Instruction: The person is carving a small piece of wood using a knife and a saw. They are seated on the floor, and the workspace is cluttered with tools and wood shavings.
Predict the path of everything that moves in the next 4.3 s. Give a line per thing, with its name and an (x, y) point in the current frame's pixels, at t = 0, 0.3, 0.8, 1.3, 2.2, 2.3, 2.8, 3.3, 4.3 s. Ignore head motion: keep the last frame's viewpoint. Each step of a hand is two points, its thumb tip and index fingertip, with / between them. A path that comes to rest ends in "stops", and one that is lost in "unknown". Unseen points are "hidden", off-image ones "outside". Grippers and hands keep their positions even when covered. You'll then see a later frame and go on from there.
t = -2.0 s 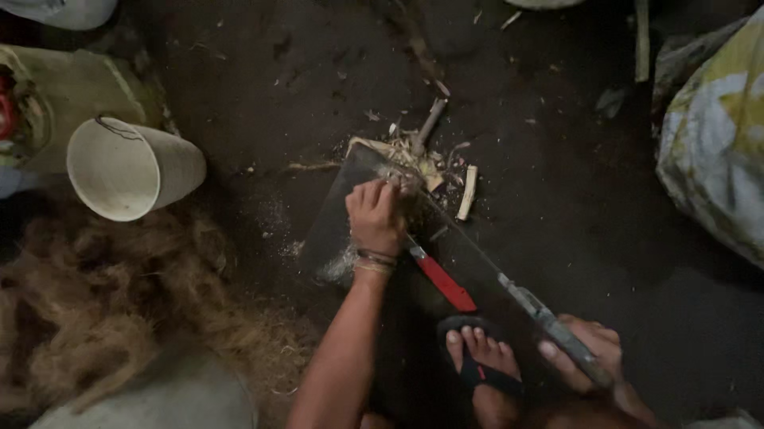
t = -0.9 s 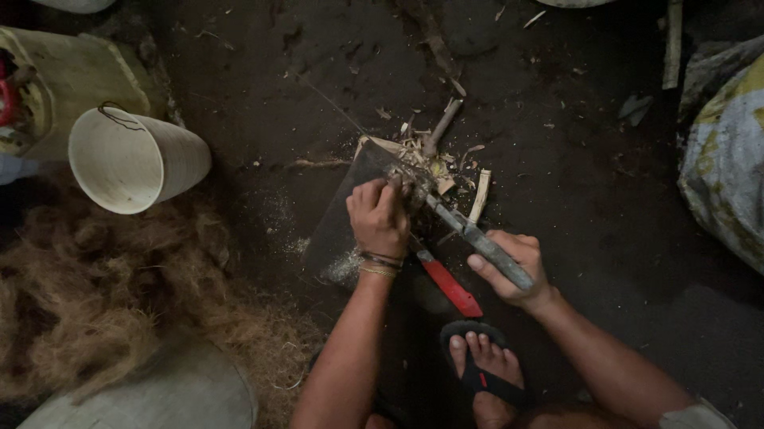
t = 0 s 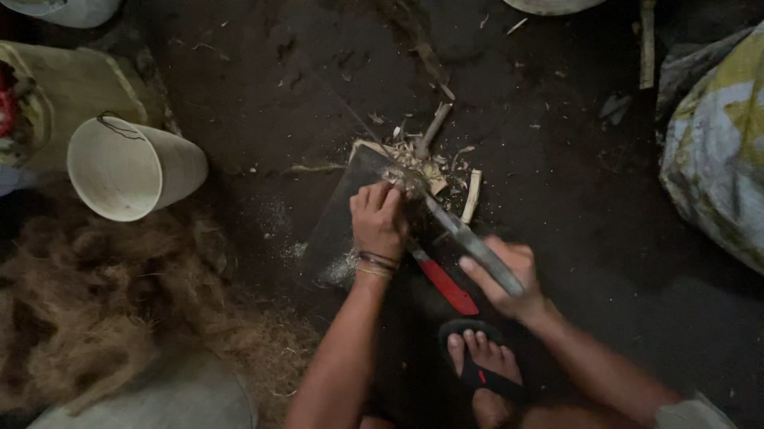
hand saw with grey handle: (418, 191) (421, 171) (415, 190) (506, 289) (578, 241) (576, 246) (559, 202) (559, 249) (559, 249)
short carved wooden stick: (396, 182) (397, 188) (398, 187) (398, 186) (476, 247) (479, 259) (495, 319) (511, 336) (507, 331)
left hand: (396, 203)/(399, 187) (405, 197)/(401, 189) (403, 200)/(400, 192) (401, 199)/(398, 189) (476, 256)/(480, 234) (480, 265)/(483, 241) (515, 333)/(501, 303) (523, 351)/(519, 329) (512, 327)/(535, 299)
right hand: (467, 260)/(478, 264) (473, 254)/(479, 255) (464, 255)/(475, 260) (561, 367)/(570, 355) (623, 368)/(598, 343) (619, 373)/(598, 349) (561, 298)/(561, 272) (561, 340)/(590, 305) (482, 302)/(487, 283)

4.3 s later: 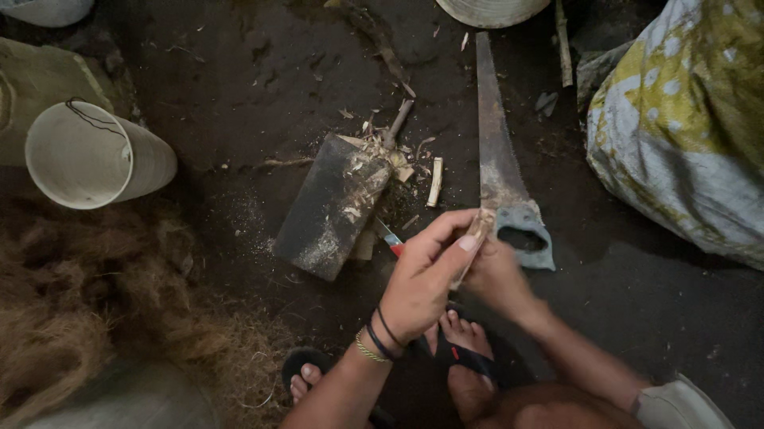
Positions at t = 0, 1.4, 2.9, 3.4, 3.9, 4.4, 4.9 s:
red utility knife: (398, 248) (527, 283) (531, 284) (532, 288) (527, 282) stops
short carved wooden stick: (472, 244) (466, 253) (456, 262) (465, 264) (474, 250) (461, 258) (473, 247)
left hand: (475, 235)/(491, 215) (502, 285)/(487, 229) (500, 284)/(466, 265) (502, 291)/(479, 272) (499, 277)/(488, 250) (501, 269)/(465, 265) (500, 265)/(476, 250)
right hand: (451, 265)/(453, 248) (525, 303)/(528, 267) (528, 305)/(527, 272) (532, 307)/(530, 277) (525, 304)/(523, 272) (527, 299)/(529, 269) (526, 298)/(530, 268)

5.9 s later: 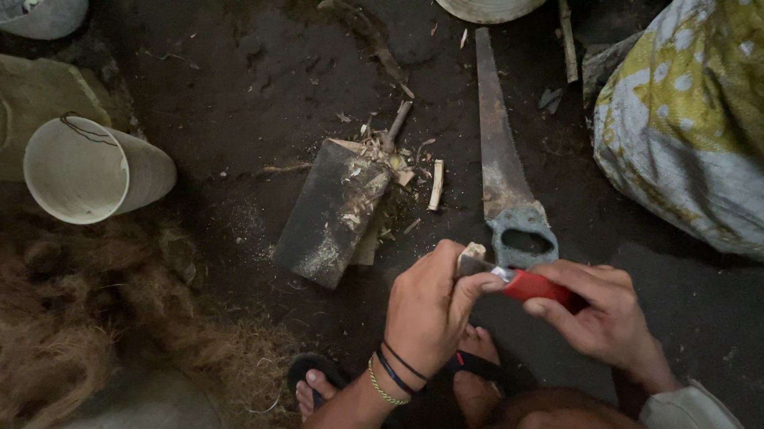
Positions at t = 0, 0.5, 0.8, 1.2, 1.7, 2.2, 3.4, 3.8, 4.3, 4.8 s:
left hand: (501, 277)/(470, 268) (500, 274)/(469, 265) (511, 292)/(476, 264) (516, 296)/(471, 267) (516, 300)/(468, 275) (509, 303)/(466, 249) (496, 274)/(451, 260) (498, 279)/(461, 267) stops
right hand: (528, 305)/(524, 276) (530, 306)/(529, 272) (538, 310)/(527, 279) (541, 313)/(528, 284) (542, 315)/(529, 287) (536, 314)/(531, 283) (517, 306)/(523, 280) (525, 311)/(526, 283) stops

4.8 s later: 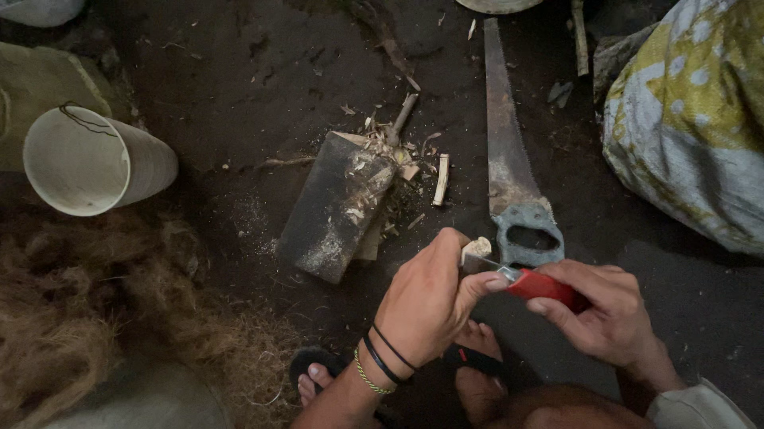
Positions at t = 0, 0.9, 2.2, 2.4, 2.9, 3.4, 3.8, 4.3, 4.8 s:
red utility knife: (535, 285) (534, 283) (532, 264) (531, 265) (524, 265) (520, 267) (469, 249) (419, 223) (415, 226)
short carved wooden stick: (474, 250) (458, 251) (468, 272) (465, 263) (428, 257) (407, 251) (377, 204) stops
left hand: (503, 280)/(464, 264) (509, 272)/(457, 258) (498, 268)/(452, 281) (501, 267)/(448, 275) (399, 221)/(429, 277) (401, 219)/(405, 260) (378, 215)/(372, 207) (376, 213)/(368, 201) (373, 211)/(368, 200)
right hand: (530, 304)/(531, 278) (531, 306)/(533, 276) (530, 281)/(528, 263) (530, 284)/(526, 263) (523, 283)/(521, 265) (506, 283)/(506, 259) (466, 264)/(459, 236) (418, 230)/(414, 211) (413, 227)/(409, 215)

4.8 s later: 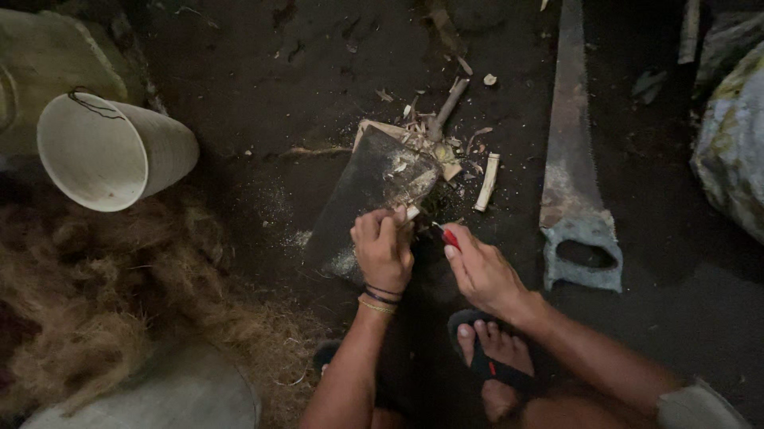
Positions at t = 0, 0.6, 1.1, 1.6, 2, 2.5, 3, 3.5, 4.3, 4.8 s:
hand saw with grey handle: (573, 173) (573, 173) (573, 173) (573, 173) (573, 173) (573, 173) (570, 181) (596, 211) (429, 215) (414, 206)
red utility knife: (450, 238) (447, 243) (433, 223) (471, 291) stops
short carved wooden stick: (408, 214) (406, 217) (406, 216) (408, 222) (408, 208) (395, 212) (387, 205) (396, 204) (396, 188) (394, 188)
left hand: (406, 223)/(401, 212) (403, 220)/(398, 216) (405, 223)/(401, 214) (398, 228)/(406, 213) (405, 217)/(407, 196) (399, 215)/(401, 207) (386, 207)/(393, 203) (401, 206)/(397, 194) (396, 208)/(396, 186) (401, 204)/(396, 184)
right hand: (449, 246)/(446, 230) (445, 249)/(442, 227) (432, 230)/(431, 215) (461, 308)/(460, 281) (539, 291)/(550, 264) (520, 297)/(528, 268) (535, 314)/(567, 265) (578, 299)/(602, 296) (472, 287)/(480, 288) (466, 284)/(475, 289)

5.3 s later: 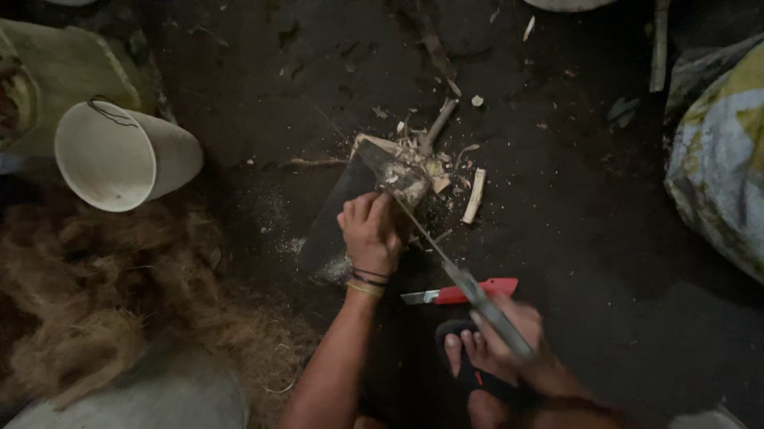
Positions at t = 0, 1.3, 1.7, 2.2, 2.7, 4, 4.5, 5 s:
hand saw with grey handle: (427, 238) (433, 240) (410, 220) (456, 267) (438, 253) (444, 254) (475, 275) (406, 218)
left hand: (391, 215)/(389, 194) (388, 209)/(381, 205) (384, 204)/(379, 206) (382, 208)/(380, 202) (376, 201)/(373, 190) (379, 200)/(373, 201) (384, 202)/(376, 191) (376, 201)/(372, 190)
right hand: (474, 311)/(477, 309) (482, 315)/(483, 311) (460, 289)/(460, 289) (507, 348)/(506, 348) (493, 335)/(494, 338) (497, 329)/(498, 326) (528, 360)/(529, 367) (448, 274)/(453, 277)

